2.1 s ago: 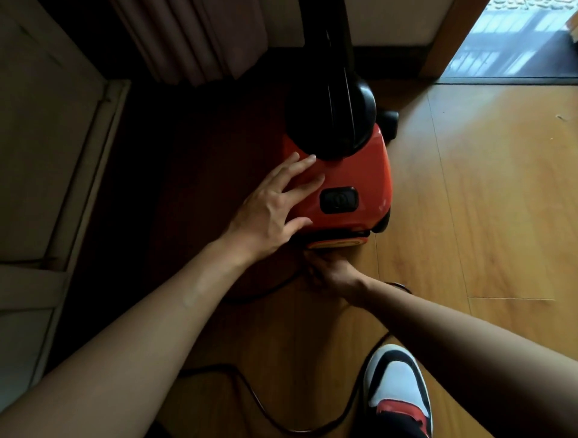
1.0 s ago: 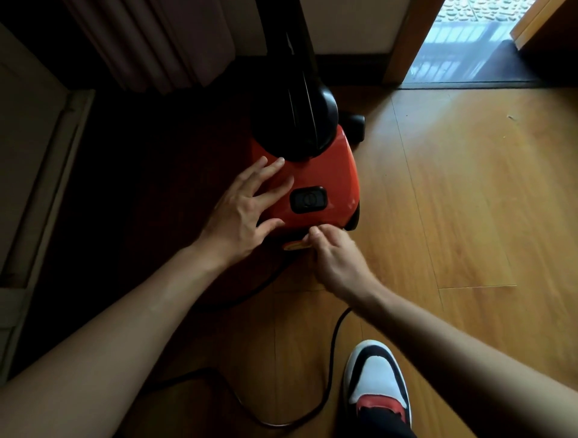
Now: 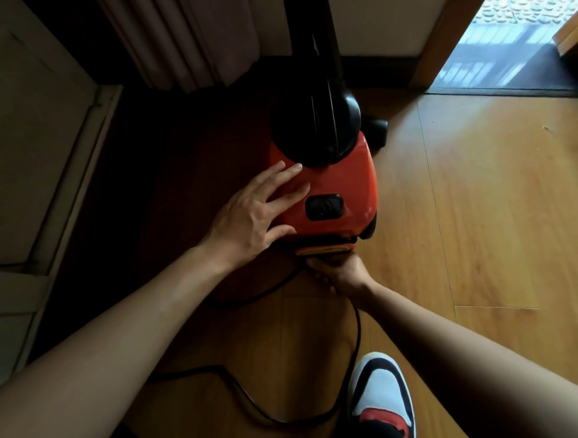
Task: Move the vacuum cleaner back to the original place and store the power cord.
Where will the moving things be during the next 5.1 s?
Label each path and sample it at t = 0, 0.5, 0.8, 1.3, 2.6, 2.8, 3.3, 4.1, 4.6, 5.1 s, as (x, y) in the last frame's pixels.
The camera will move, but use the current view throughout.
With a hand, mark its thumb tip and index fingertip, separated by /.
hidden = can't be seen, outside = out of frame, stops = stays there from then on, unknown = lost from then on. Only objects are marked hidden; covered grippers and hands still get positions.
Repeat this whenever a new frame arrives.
black power cord: (358, 339) (381, 348) (380, 347) (373, 341) (325, 345) (344, 342) (362, 324) (344, 343) (283, 348) (314, 336)
left hand: (290, 230)/(304, 182) (299, 233)/(302, 178) stops
right hand: (307, 261)/(315, 268) (372, 245)/(371, 258) (378, 238)/(370, 252) (380, 228)/(370, 241) (288, 255)/(288, 282) (308, 258)/(312, 274) (363, 243)/(365, 258) (331, 225)/(315, 240) (286, 249)/(270, 273) (303, 261)/(307, 267)

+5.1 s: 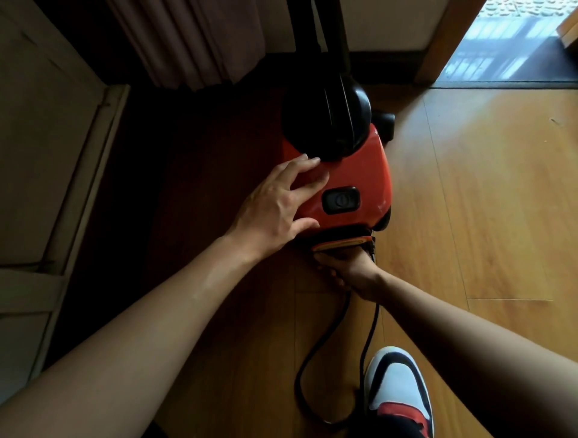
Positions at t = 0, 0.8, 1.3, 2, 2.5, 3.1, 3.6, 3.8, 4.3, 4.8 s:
black power cord: (330, 331) (445, 303) (437, 297) (337, 354) (379, 321) (490, 258) (429, 297) (387, 337) (337, 233) (331, 235)
left hand: (316, 224)/(321, 172) (314, 224)/(321, 173) (315, 224)/(322, 174) (312, 220)/(321, 175) (310, 222)/(319, 175) (311, 221)/(320, 174) (312, 221)/(322, 174) (312, 221)/(324, 175) (318, 225)/(321, 174) (301, 238)/(317, 172)
right hand: (316, 257)/(319, 263) (385, 227)/(397, 243) (393, 199)/(387, 221) (292, 245)/(282, 260) (333, 257)/(333, 266) (380, 228)/(383, 243) (394, 192)/(381, 218) (350, 216)/(333, 236) (301, 243)/(294, 258) (295, 245)/(289, 282)

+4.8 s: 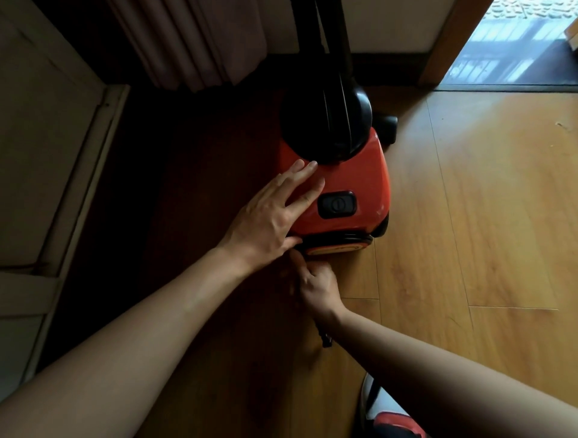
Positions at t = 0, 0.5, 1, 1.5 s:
black power cord: (330, 240) (333, 239) (341, 237) (341, 236)
left hand: (299, 243)/(315, 176) (303, 242)/(316, 175) (304, 240)/(316, 175) (314, 228)/(317, 176)
right hand: (292, 250)/(287, 287) (300, 255)/(307, 273) (349, 252)/(365, 250) (357, 252)/(377, 241)

